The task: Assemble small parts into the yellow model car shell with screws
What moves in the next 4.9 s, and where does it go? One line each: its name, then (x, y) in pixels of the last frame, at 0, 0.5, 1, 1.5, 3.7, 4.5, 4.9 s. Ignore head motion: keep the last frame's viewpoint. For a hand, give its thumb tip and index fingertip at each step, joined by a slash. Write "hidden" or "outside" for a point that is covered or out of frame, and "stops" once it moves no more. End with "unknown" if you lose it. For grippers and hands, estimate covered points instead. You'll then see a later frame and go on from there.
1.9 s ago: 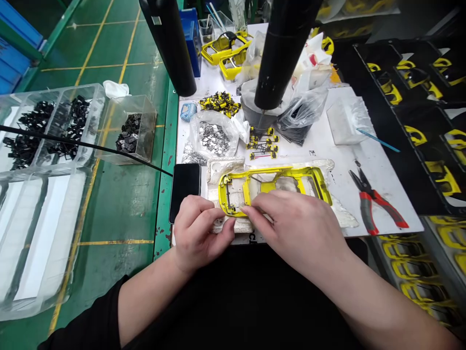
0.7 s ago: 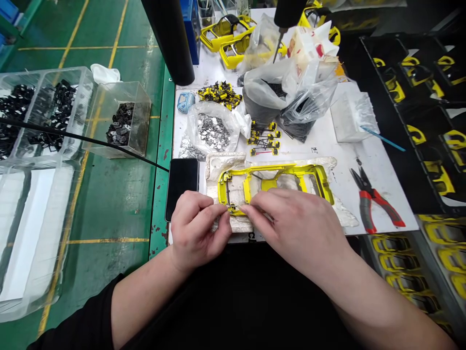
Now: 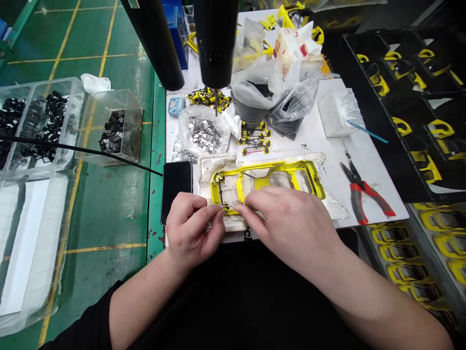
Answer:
metal tweezers: hidden (308, 197) (337, 209) (327, 212) hidden (286, 215) (277, 197)
left hand: (217, 212)/(222, 210) (216, 200)/(218, 203) (203, 142)/(204, 143) (196, 133)/(201, 130) (259, 227)/(256, 221) (242, 214)/(248, 218) (232, 205)/(233, 193)
right hand: (241, 205)/(258, 215) (297, 192)/(300, 201) (322, 205)/(322, 207) (318, 206)/(311, 211) (280, 220)/(278, 219) (272, 213)/(272, 218) (259, 194)/(261, 198)

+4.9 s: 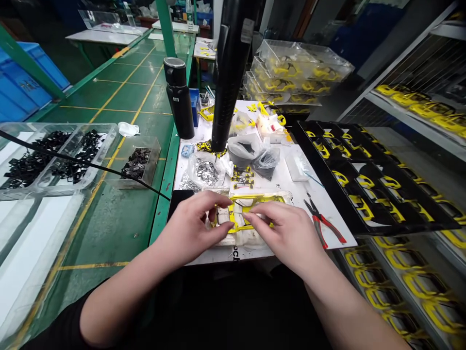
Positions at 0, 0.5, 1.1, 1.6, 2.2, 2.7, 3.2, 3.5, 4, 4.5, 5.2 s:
yellow model car shell: (246, 211) (246, 211) (251, 210) (252, 210) (255, 214) stops
black electric screwdriver: (232, 63) (232, 63) (232, 63) (232, 63) (232, 63) (232, 63) (361, 216) (362, 230) (367, 233) outside hidden
metal tweezers: (258, 217) hidden hidden hidden (306, 214) stops
left hand: (228, 219)/(229, 211) (210, 211)/(209, 213) (211, 211)/(215, 211) (212, 211)/(214, 212) (209, 166)/(200, 157) (299, 92)/(284, 126) unknown
right hand: (246, 213)/(247, 217) (228, 203)/(236, 210) (227, 205)/(235, 211) (233, 203)/(239, 209) (311, 221)/(308, 218) (381, 151)/(390, 126) (403, 255)/(381, 218) (366, 253)/(362, 234) (397, 274)/(358, 234) unknown

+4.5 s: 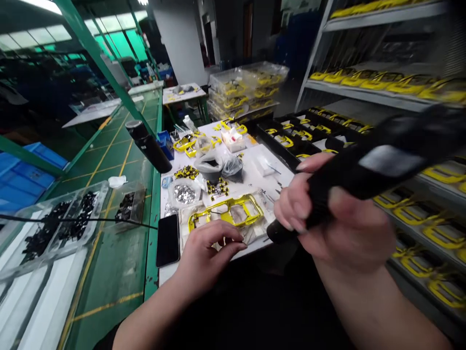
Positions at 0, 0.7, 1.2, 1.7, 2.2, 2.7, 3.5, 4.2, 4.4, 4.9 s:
yellow model car shell: (226, 215) (226, 215) (226, 215) (226, 215) (218, 221) (217, 218) (216, 217) (214, 218) stops
black electric screwdriver: (364, 170) hidden hidden (310, 178) (221, 147) (206, 151) (198, 159) (170, 167) stops
left hand: (244, 244)/(242, 246) (238, 253)/(241, 253) (244, 260)/(240, 261) (203, 256)/(205, 258) (194, 241)/(196, 238) stops

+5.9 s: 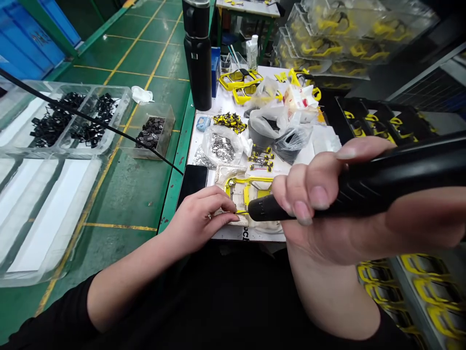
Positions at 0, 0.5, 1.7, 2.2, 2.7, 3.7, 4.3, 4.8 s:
yellow model car shell: (264, 193) (264, 193) (256, 200) (266, 198) (278, 197) (284, 195) (285, 195) (278, 199)
black electric screwdriver: (364, 187) (370, 202) (288, 134) (242, 130) (229, 134) (240, 134) (247, 133) (306, 43)
left hand: (238, 215)/(236, 215) (241, 216)/(240, 219) (232, 215)/(229, 211) (232, 214)/(230, 206) (226, 213)/(229, 206) (226, 212)/(228, 208) (225, 211)/(228, 206) (225, 211)/(231, 205)

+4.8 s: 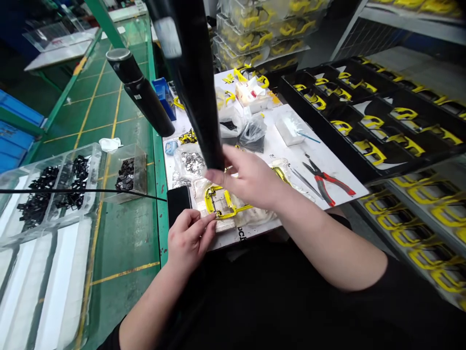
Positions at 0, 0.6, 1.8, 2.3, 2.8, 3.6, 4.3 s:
yellow model car shell: (245, 194) (249, 174) (340, 279) (311, 277) (316, 279) (324, 278) (322, 278)
black electric screwdriver: (191, 73) (223, 18) stops
red-handled pliers: (323, 178) (323, 178) (323, 178) (324, 175) (344, 201) (325, 233) (314, 228)
left hand: (211, 221)/(215, 214) (233, 213)/(205, 168) (324, 247)/(311, 207) (306, 242)/(295, 203) (314, 254)/(291, 196) (348, 276)/(300, 211) (349, 273)/(295, 204)
right hand: (201, 179)/(204, 167) (238, 209)/(262, 141) (392, 297)/(341, 278) (320, 192)/(326, 173) (347, 219)/(351, 199) (329, 252)/(317, 236) (320, 242)/(319, 236)

